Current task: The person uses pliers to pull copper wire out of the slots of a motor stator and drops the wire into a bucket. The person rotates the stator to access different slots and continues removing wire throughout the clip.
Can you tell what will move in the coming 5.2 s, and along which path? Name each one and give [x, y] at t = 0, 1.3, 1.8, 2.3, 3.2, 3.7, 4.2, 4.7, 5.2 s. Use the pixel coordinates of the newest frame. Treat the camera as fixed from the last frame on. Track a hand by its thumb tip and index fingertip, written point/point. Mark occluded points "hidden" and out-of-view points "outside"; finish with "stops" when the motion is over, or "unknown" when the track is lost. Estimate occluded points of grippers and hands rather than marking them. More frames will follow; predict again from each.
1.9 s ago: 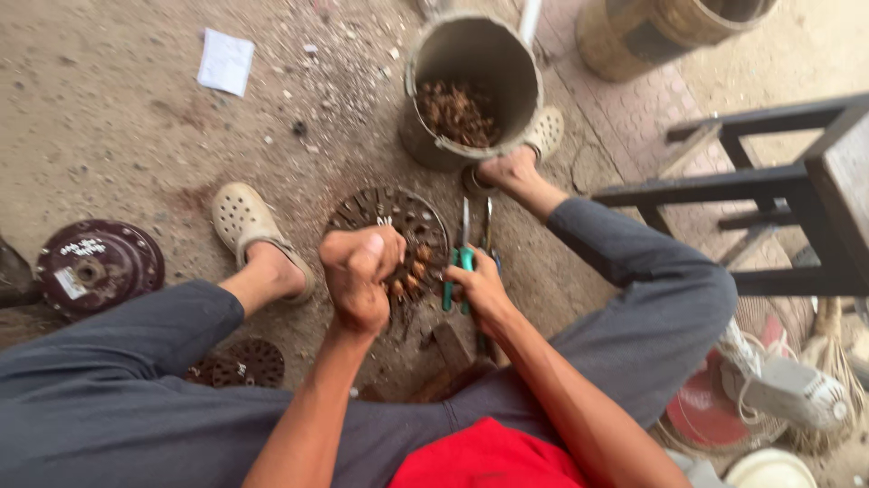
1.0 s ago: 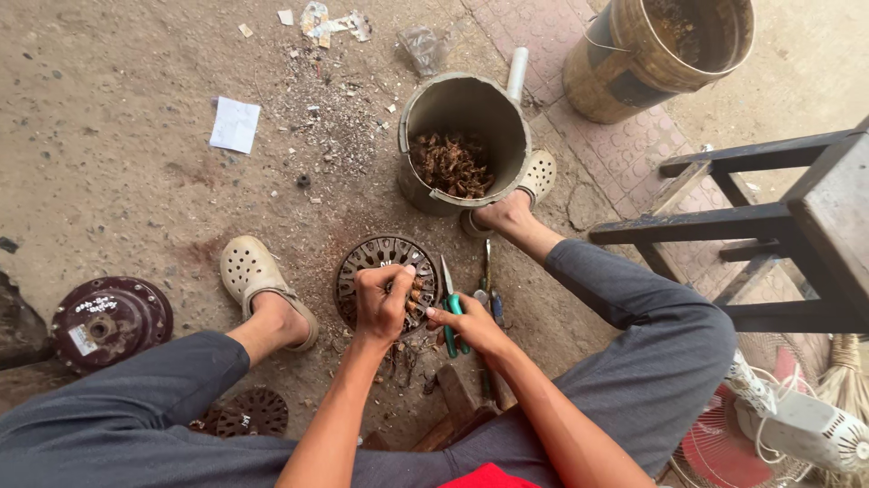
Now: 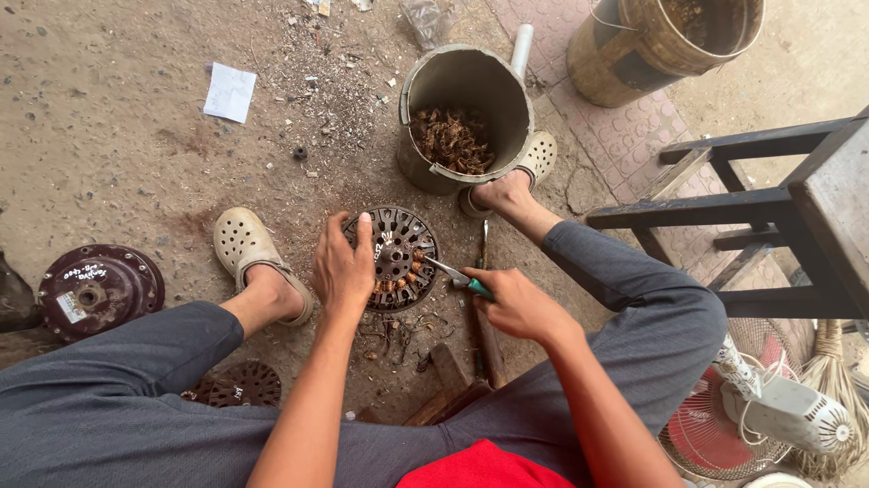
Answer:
green-handled needle-nose pliers: [464, 281] [453, 312] [468, 296] [466, 292] [467, 301] [467, 286] [469, 297] stops
round slotted motor stator: [394, 256] [397, 263] [397, 260] [397, 261] [397, 274] [400, 263] stops
left hand: [362, 219]/[340, 215] [400, 227]/[376, 212] [409, 237]/[377, 210] [420, 250]/[378, 208] [421, 257]/[381, 219] [423, 249]/[383, 215] stops
right hand: [480, 301]/[461, 269] [449, 304]/[444, 332] [476, 333]/[462, 330] [491, 310]/[483, 279] [478, 317]/[465, 325] [488, 310]/[486, 293] [477, 321]/[477, 300] [461, 325]/[480, 329] [491, 306]/[489, 285]

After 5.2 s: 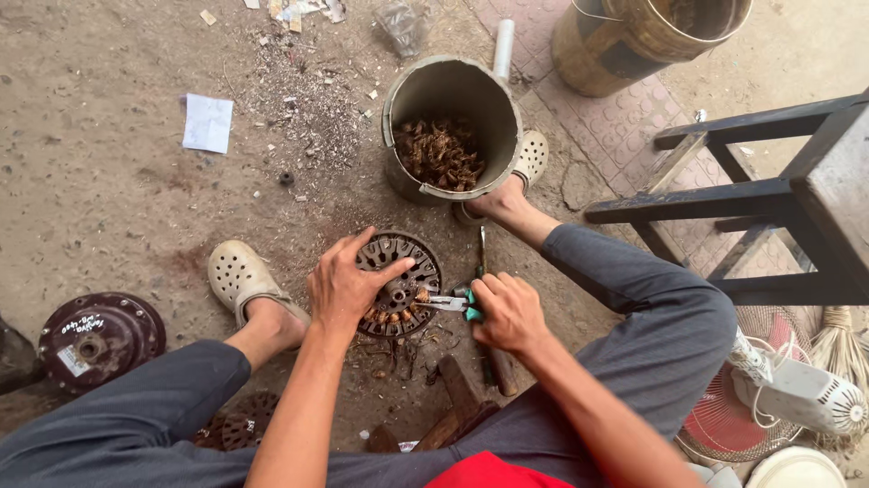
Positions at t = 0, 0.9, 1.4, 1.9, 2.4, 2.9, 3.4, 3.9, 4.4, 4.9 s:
green-handled needle-nose pliers: [462, 304] [467, 302] [460, 299] [447, 297] [446, 304] [443, 308] [443, 322] [522, 208] [489, 273] [480, 320]
small clump of copper wire: hidden hidden hidden hidden hidden hidden [412, 287] [552, 136] hidden hidden
left hand: [414, 268]/[371, 230] [411, 264]/[369, 226] [412, 264]/[370, 226] [412, 263]/[369, 226] [396, 249]/[360, 218] [360, 253]/[330, 250] [376, 249]/[342, 236] [371, 248]/[345, 242] [360, 241]/[341, 238] [353, 242]/[340, 237]
right hand: [487, 314]/[483, 294] [466, 328]/[461, 337] [474, 313]/[461, 277] [480, 308]/[474, 276] [478, 338]/[469, 292] [473, 366]/[448, 333] [501, 347]/[470, 333] [503, 268]/[488, 212] [485, 310]/[471, 273] [475, 360]/[481, 337]

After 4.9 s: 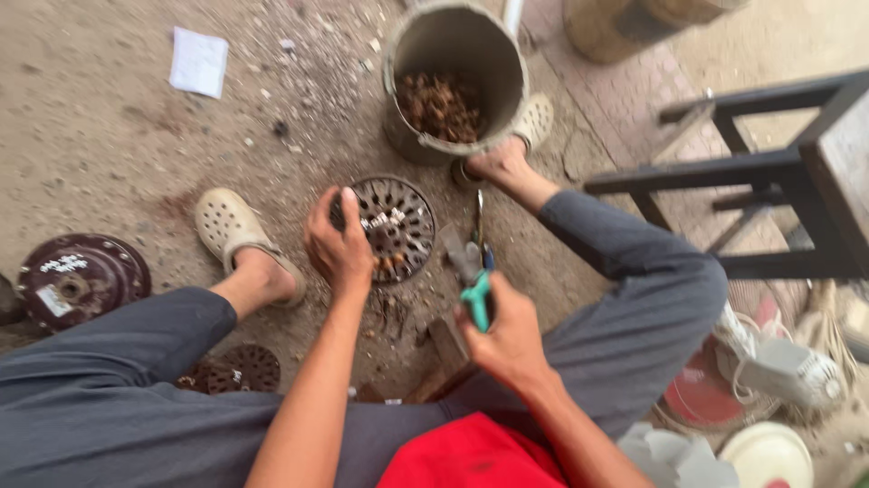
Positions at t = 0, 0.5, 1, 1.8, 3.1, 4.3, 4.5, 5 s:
green-handled needle-nose pliers: [472, 281] [483, 294] [442, 288] [434, 301] [436, 290] [428, 272] [434, 272] [434, 283]
left hand: [346, 196]/[334, 193] [348, 198]/[339, 195] [350, 193]/[339, 190] [353, 191]/[340, 187] [373, 192]/[346, 186] [379, 190]/[346, 178] stops
right hand: [465, 320]/[473, 298] [448, 302]/[458, 273] [442, 338]/[436, 308] [453, 346]/[430, 330] [457, 328]/[444, 320] [454, 309]/[426, 260] [451, 307]/[420, 258] [432, 313]/[423, 292]

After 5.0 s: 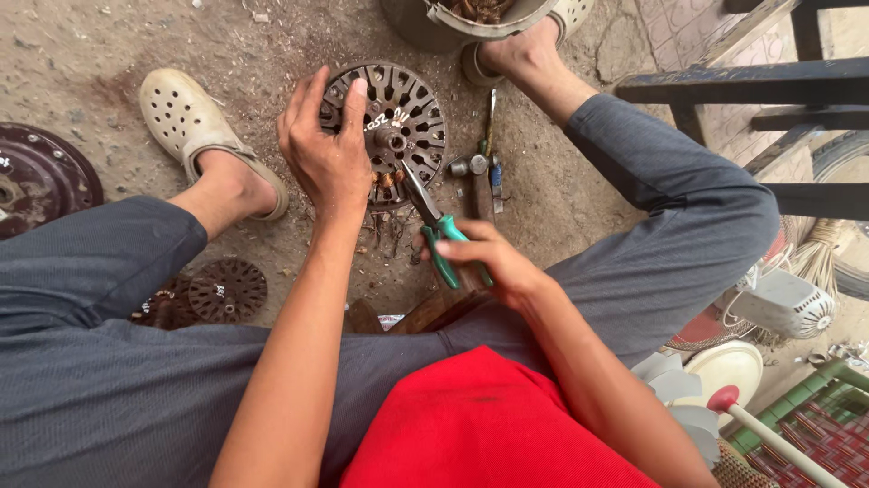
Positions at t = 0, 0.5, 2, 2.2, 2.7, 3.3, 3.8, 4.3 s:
green-handled needle-nose pliers: [434, 222] [428, 204] [458, 199] [457, 198] [455, 186] [457, 184] [451, 204] [455, 188]
round slotted motor stator: [379, 133] [366, 119] [377, 126] [381, 132] [377, 138] [373, 127] stops
left hand: [363, 89]/[326, 73] [355, 85]/[318, 72] [370, 103]/[325, 72] stops
right hand: [430, 260]/[419, 230] [448, 248]/[456, 215] [460, 237]/[468, 231] [456, 226]/[471, 219] [478, 213]/[483, 185] [473, 214]/[478, 178] [479, 263]/[433, 213] [473, 230]/[457, 187]

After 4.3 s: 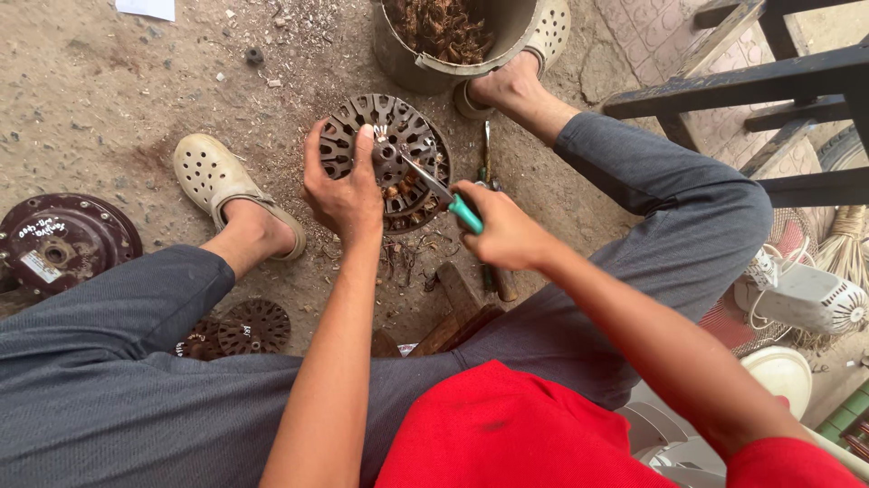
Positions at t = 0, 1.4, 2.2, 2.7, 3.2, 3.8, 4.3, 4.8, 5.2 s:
green-handled needle-nose pliers: [451, 199] [488, 180] [459, 181] [489, 161] [479, 203] [454, 209] [469, 226] [453, 187] [452, 202]
right hand: [473, 235]/[453, 198] [497, 204]/[509, 184] [485, 211]/[488, 182] [487, 190]/[494, 173] [471, 219]/[482, 199] [470, 237]/[474, 205] [469, 261]/[460, 232] [485, 203]/[483, 182] [445, 245]/[458, 245]

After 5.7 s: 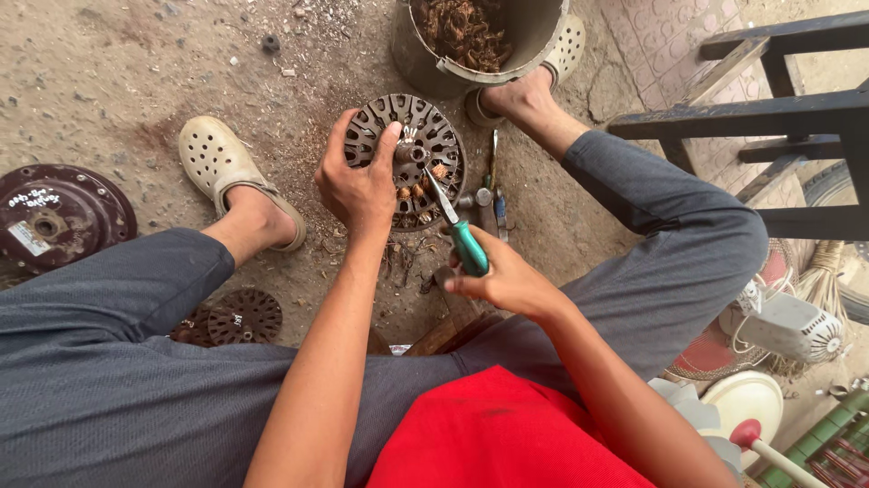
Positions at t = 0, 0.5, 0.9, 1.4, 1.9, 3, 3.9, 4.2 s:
green-handled needle-nose pliers: [454, 222] [458, 218] [453, 220] [426, 253] [443, 234] [454, 217] [445, 217] [440, 217]
round slotted motor stator: [399, 155] [392, 152] [398, 159] [395, 169] [390, 168] [394, 163] [385, 140] [393, 135]
left hand: [395, 128]/[358, 115] [350, 114]/[349, 114] [362, 121]/[355, 119] [354, 120]/[357, 135] [389, 129]/[349, 120] [394, 127]/[353, 119] [354, 117]/[329, 104] [357, 113]/[339, 99]
right hand: [448, 279]/[450, 245] [460, 258]/[462, 258] [478, 263]/[448, 251] [471, 300]/[445, 280] [442, 283]/[443, 241] [481, 241]/[483, 214] [475, 278]/[456, 249] [480, 275]/[455, 247]

